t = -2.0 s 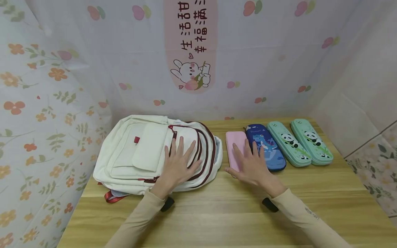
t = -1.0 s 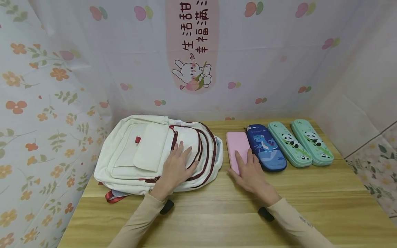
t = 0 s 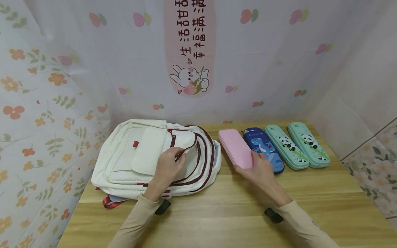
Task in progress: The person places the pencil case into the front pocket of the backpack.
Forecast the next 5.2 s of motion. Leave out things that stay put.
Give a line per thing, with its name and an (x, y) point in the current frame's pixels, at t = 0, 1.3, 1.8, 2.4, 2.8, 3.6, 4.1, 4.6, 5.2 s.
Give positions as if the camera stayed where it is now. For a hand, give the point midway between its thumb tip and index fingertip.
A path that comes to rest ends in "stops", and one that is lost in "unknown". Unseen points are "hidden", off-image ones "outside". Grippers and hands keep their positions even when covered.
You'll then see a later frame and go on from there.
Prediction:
pink pencil case: (236, 148) (201, 152) (189, 158) (180, 160) (178, 160) (176, 165) (178, 165) stops
left hand: (186, 154) (167, 147) (160, 146) (150, 147) (146, 149) (148, 149) (152, 151) (154, 152) (158, 151)
right hand: (247, 159) (215, 158) (202, 159) (192, 160) (187, 161) (183, 165) (192, 163) (208, 158) (233, 156)

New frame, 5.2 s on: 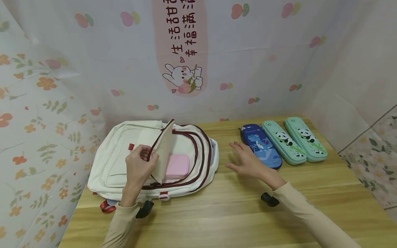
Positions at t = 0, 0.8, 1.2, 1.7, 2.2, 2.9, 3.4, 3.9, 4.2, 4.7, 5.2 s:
blue dinosaur pencil case: (261, 145) (258, 144) (258, 144) (258, 144) (257, 143) (242, 138) (226, 138) (212, 140) (206, 142) (197, 145) (189, 144)
right hand: (231, 154) (258, 152) (266, 154) (269, 158) (269, 157) (255, 150) (240, 148) (228, 150) (223, 151) (214, 149) (205, 147)

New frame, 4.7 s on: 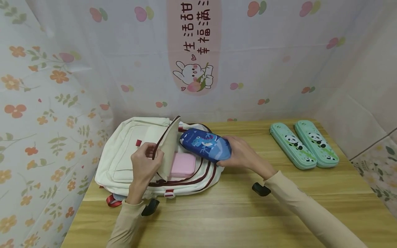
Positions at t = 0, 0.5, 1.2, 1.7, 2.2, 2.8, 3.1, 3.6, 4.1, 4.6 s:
blue dinosaur pencil case: (205, 145) (196, 143) (192, 141) (189, 140) (186, 141) (185, 141) (184, 141) (183, 142) (185, 142) (187, 141)
left hand: (159, 149) (159, 148) (160, 147) (164, 146) (167, 147) stops
right hand: (222, 150) (212, 147) (208, 141) (202, 140) (197, 141) (193, 141) (189, 141) (187, 141) (191, 139) (205, 135)

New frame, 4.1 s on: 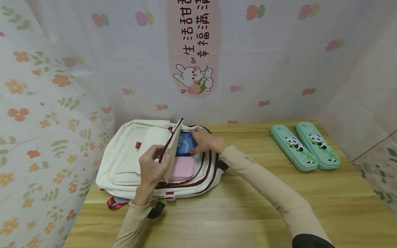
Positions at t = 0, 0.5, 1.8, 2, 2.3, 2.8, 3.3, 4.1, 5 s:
mint panda pencil case: (293, 147) (293, 147) (293, 147) (293, 147) (293, 147) (293, 147) (291, 144) (290, 145) (283, 142)
right hand: (192, 141) (205, 137) (251, 138) (258, 140) (270, 142) (284, 148) (297, 153) (302, 165) (298, 156)

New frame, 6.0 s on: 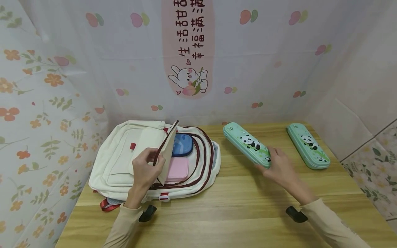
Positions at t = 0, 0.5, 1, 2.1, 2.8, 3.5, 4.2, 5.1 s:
mint panda pencil case: (247, 145) (232, 150) (220, 158) (205, 161) (197, 159) (190, 158) (184, 160) (179, 160)
left hand: (162, 154) (162, 154) (162, 154) (163, 153) (165, 149) stops
right hand: (265, 157) (251, 161) (239, 166) (227, 165) (222, 162) (216, 159) (203, 161) (192, 160)

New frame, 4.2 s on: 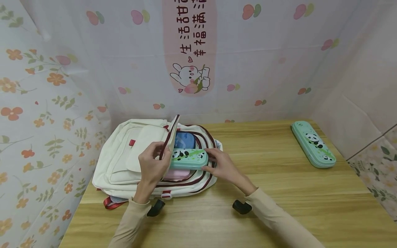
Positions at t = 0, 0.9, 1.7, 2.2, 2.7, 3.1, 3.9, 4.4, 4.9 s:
right hand: (205, 160) (194, 159) (214, 152) (242, 149) (268, 145) (291, 144) (321, 152) (327, 160) (329, 159)

